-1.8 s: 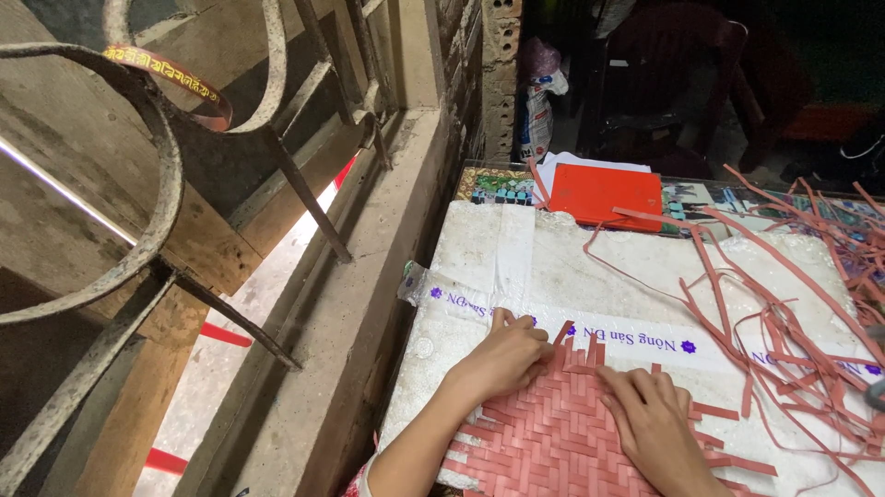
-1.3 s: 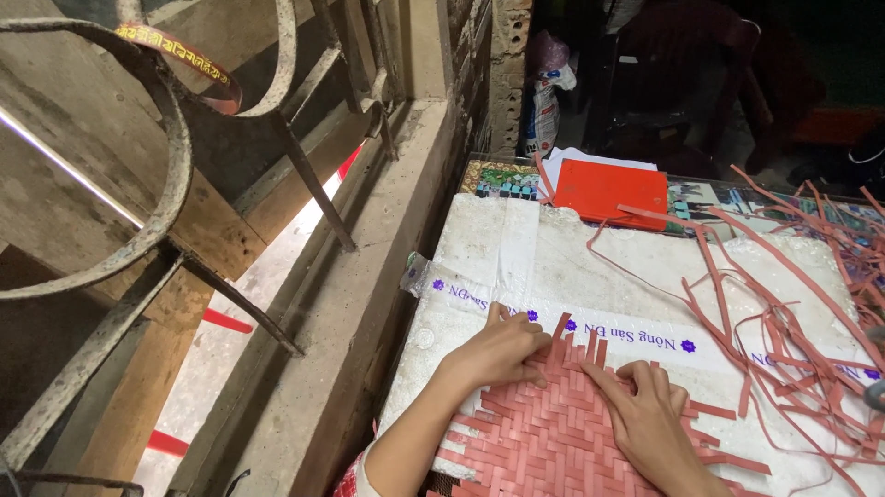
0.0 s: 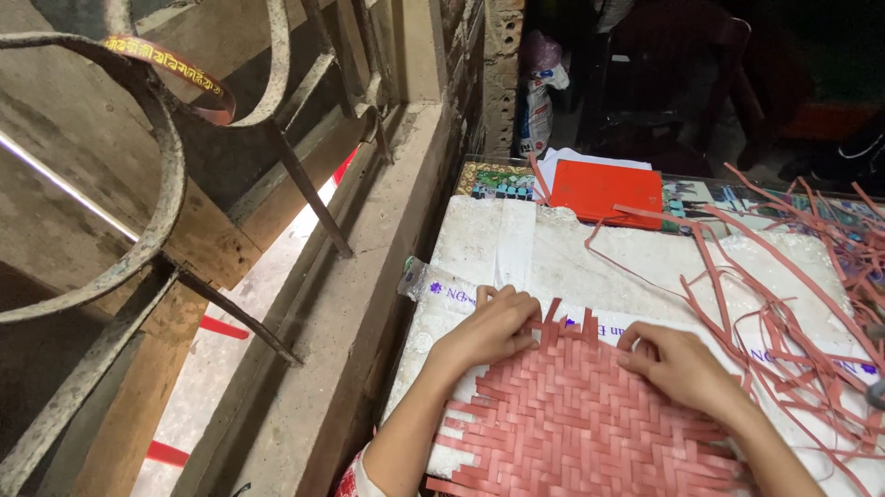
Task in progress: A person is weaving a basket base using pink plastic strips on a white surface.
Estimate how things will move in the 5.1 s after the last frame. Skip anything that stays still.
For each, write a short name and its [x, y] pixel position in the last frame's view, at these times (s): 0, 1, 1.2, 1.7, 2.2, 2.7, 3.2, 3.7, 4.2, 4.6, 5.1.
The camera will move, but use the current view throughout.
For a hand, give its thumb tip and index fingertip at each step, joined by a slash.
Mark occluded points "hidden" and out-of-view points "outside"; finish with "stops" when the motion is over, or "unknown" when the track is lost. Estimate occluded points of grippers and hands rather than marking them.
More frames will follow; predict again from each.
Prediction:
pink woven basket base: [578, 418] [569, 402] [569, 401] [568, 409] [567, 408] [569, 409] [569, 406] [568, 405] [570, 412] stops
left hand: [528, 340]/[521, 332] [546, 339]/[540, 322] [544, 337]/[541, 322] [539, 338]/[533, 330] [539, 350]/[534, 328] [533, 347]/[519, 333] [532, 347]/[524, 336] [530, 340]/[523, 344] [550, 381]/[520, 349] [526, 387]/[516, 343] [545, 396]/[535, 338]
right hand: [621, 358]/[625, 357] [618, 349]/[607, 333] [616, 348]/[608, 333] [613, 347]/[606, 342] [602, 356]/[604, 341] [603, 356]/[605, 336] [577, 358]/[573, 338] [572, 361]/[567, 338] [601, 383]/[593, 332] [602, 381]/[606, 348] [601, 384]/[602, 336]

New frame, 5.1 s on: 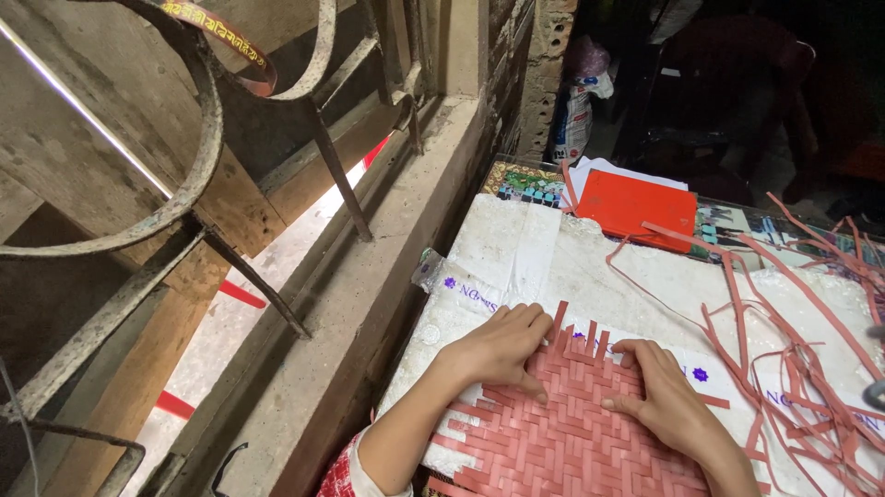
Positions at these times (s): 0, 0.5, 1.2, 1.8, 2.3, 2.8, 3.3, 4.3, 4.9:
pink woven basket base: [571, 425] [575, 429] [578, 432] [591, 432] stops
left hand: [542, 406]/[541, 347] [560, 439]/[579, 353] [558, 438]/[578, 356] [613, 384]/[638, 368] [628, 375]/[636, 371] [622, 367]/[631, 370] [617, 363]/[633, 368] [599, 359]/[633, 367] [610, 365]/[633, 368]
right hand: [602, 402]/[610, 355] [601, 401]/[629, 376] [604, 401]/[623, 377] [673, 374]/[680, 388] [673, 365]/[664, 372] [647, 379]/[641, 356] [646, 374]/[640, 354] [647, 358]/[637, 375] [654, 358]/[631, 369]

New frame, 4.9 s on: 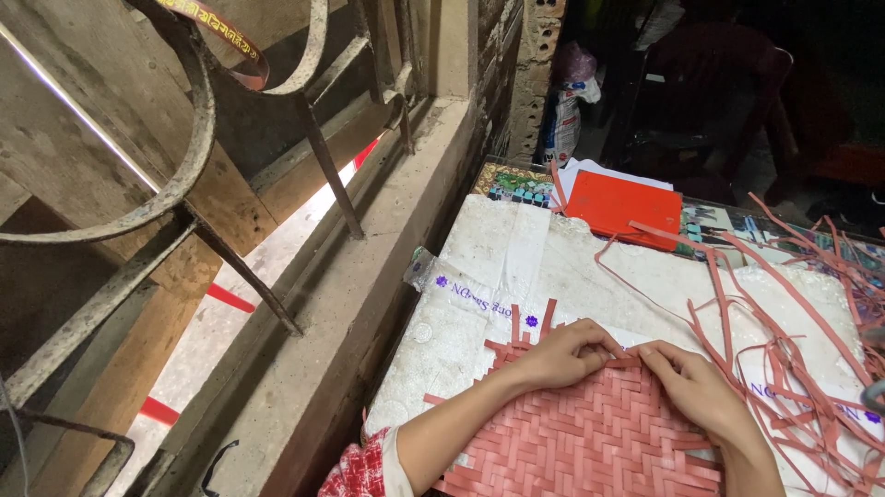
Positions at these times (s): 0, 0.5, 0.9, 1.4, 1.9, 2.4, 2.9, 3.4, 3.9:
left hand: [599, 355]/[622, 357] [614, 374]/[620, 364] [611, 375]/[620, 366] [610, 383]/[623, 370] stops
right hand: [642, 347]/[620, 359] [676, 373]/[664, 367] [691, 375]/[689, 383] [661, 338]/[658, 338] [675, 368]/[666, 369] [653, 334]/[646, 336] [648, 332]/[642, 333] [668, 357]/[670, 377] [678, 375]/[675, 384]

